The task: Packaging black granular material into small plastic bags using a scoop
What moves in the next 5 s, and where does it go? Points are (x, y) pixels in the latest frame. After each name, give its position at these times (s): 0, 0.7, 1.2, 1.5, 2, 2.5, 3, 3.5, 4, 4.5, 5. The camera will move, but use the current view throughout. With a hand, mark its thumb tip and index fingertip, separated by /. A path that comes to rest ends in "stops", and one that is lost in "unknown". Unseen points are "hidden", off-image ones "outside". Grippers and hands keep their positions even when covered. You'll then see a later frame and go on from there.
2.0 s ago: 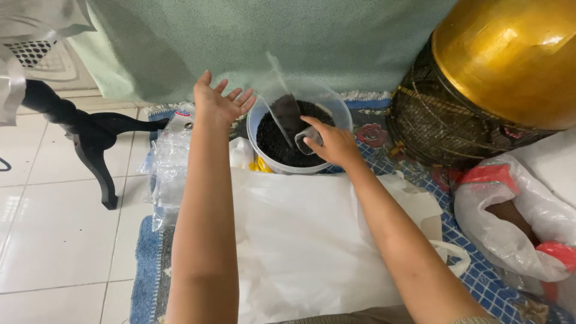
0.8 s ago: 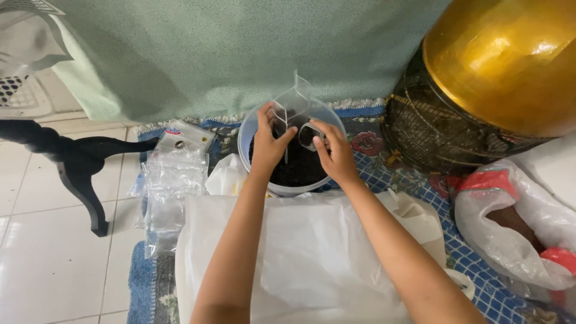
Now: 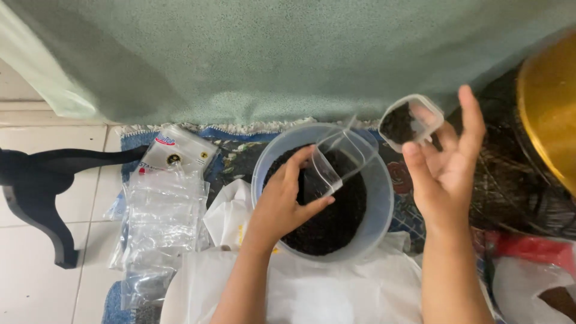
small clear zip pouch: (337, 162) (345, 156) (348, 160) stops
small translucent scoop cup: (410, 122) (412, 130) (413, 135) (408, 136) (408, 137) stops
right hand: (410, 146)/(468, 96) (408, 156)/(448, 121) (405, 162)/(440, 132) (403, 163)/(437, 132) (401, 164)/(436, 134) (407, 163)/(499, 134) (400, 165)/(431, 138) (400, 164)/(427, 138) (402, 165)/(432, 137) (407, 166)/(473, 130) (407, 170)/(485, 135)

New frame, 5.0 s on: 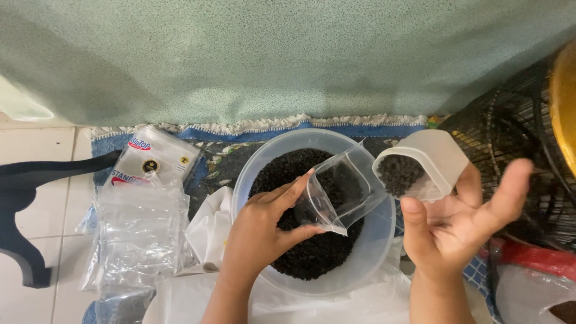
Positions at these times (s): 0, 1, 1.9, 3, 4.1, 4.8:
right hand: (414, 199)/(522, 168) (406, 203)/(445, 170) (409, 205)/(498, 172) (408, 206)/(492, 172) (408, 202)/(443, 174) (413, 201)/(530, 185)

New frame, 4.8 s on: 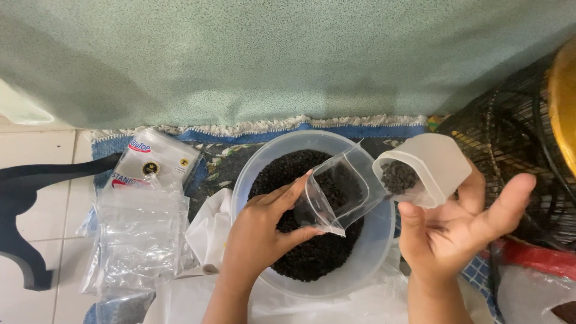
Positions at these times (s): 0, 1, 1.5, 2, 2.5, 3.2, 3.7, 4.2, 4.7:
small clear zip pouch: (340, 191) (341, 193) (341, 193) (294, 178) (274, 175) (272, 180) (271, 186) (274, 180) (276, 182)
small translucent scoop cup: (420, 170) (420, 168) (421, 168) (427, 157) (342, 208) (327, 217) (326, 226) (300, 234) (290, 255)
left hand: (322, 232)/(309, 173) (322, 233)/(309, 173) (322, 232)/(310, 173) (294, 214)/(259, 156) (259, 195)/(251, 187) (260, 186)/(254, 198) (259, 196)/(258, 208) (264, 189)/(259, 195) (265, 194)/(260, 199)
right hand: (412, 202)/(527, 185) (409, 202)/(508, 176) (409, 202)/(459, 172) (430, 186)/(464, 142) (342, 221)/(333, 190) (326, 227)/(322, 201) (325, 243)/(326, 206) (303, 250)/(310, 217) (283, 265)/(285, 231)

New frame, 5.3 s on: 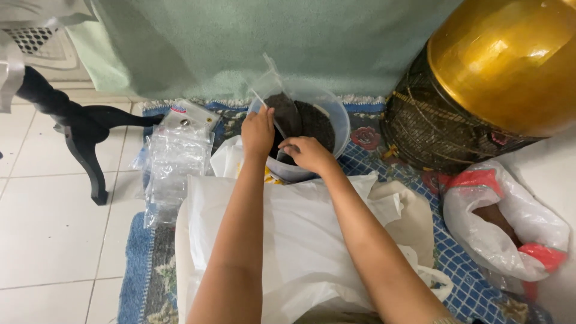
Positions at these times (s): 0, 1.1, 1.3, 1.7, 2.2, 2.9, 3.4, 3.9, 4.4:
small clear zip pouch: (279, 104) (278, 103) (277, 101) (277, 98) (278, 94) (305, 89) (313, 95) stops
small translucent scoop cup: (286, 154) (287, 152) (287, 152) (288, 147) (342, 94) (332, 39) (337, 58) (341, 59) (345, 67)
left hand: (273, 108)/(268, 115) (272, 106)/(268, 120) (272, 108)/(268, 122) (276, 110)/(270, 122) (279, 109)/(273, 116) (297, 114)/(290, 118) (302, 115)/(292, 122) stops
right hand: (284, 147)/(280, 143) (294, 139)/(289, 143) (293, 140)/(288, 142) (290, 137)/(290, 135) (355, 90)/(352, 86) (332, 56)/(354, 24) (337, 73)/(354, 49) (340, 79)/(364, 48) (344, 83)/(394, 51)

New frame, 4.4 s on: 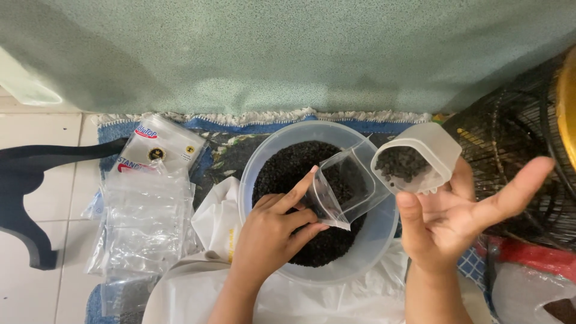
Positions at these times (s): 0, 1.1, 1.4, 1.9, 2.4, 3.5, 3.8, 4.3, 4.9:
small clear zip pouch: (347, 184) (345, 184) (346, 183) (345, 184) (346, 183) (264, 146) (292, 147) (304, 152) (299, 158)
small translucent scoop cup: (416, 159) (411, 157) (409, 158) (411, 159) (417, 160) (298, 195) (326, 194) (344, 207) (341, 224)
left hand: (325, 224)/(309, 226) (325, 223)/(310, 224) (324, 224)/(309, 224) (324, 224)/(309, 224) (325, 223)/(310, 224) (274, 189)/(257, 193) (293, 189)/(280, 187) (305, 197)/(292, 184) (301, 205)/(282, 194)
right hand: (408, 185)/(540, 168) (405, 190)/(512, 158) (400, 196)/(453, 160) (402, 197)/(491, 163) (408, 196)/(508, 168) (301, 188)/(295, 171) (333, 188)/(327, 170) (354, 202)/(348, 188) (351, 222)/(348, 198)

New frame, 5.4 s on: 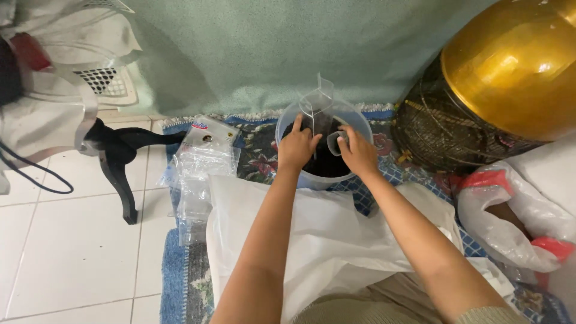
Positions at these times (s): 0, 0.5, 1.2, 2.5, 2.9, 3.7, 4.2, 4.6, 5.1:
small clear zip pouch: (318, 110) (324, 112) (318, 117) (330, 117) stops
small translucent scoop cup: (337, 142) (345, 135) (346, 137) (367, 80) (366, 82) (365, 82) (363, 84) stops
left hand: (321, 137)/(308, 139) (326, 140)/(317, 144) (324, 143)/(319, 149) (331, 146)/(324, 154) stops
right hand: (339, 137)/(337, 128) (349, 132)/(352, 120) (346, 135)/(349, 123) (365, 92)/(378, 66) (362, 93)/(391, 60) (361, 95)/(370, 70) (360, 95)/(393, 60) (358, 98)/(364, 74) (357, 97)/(364, 71)

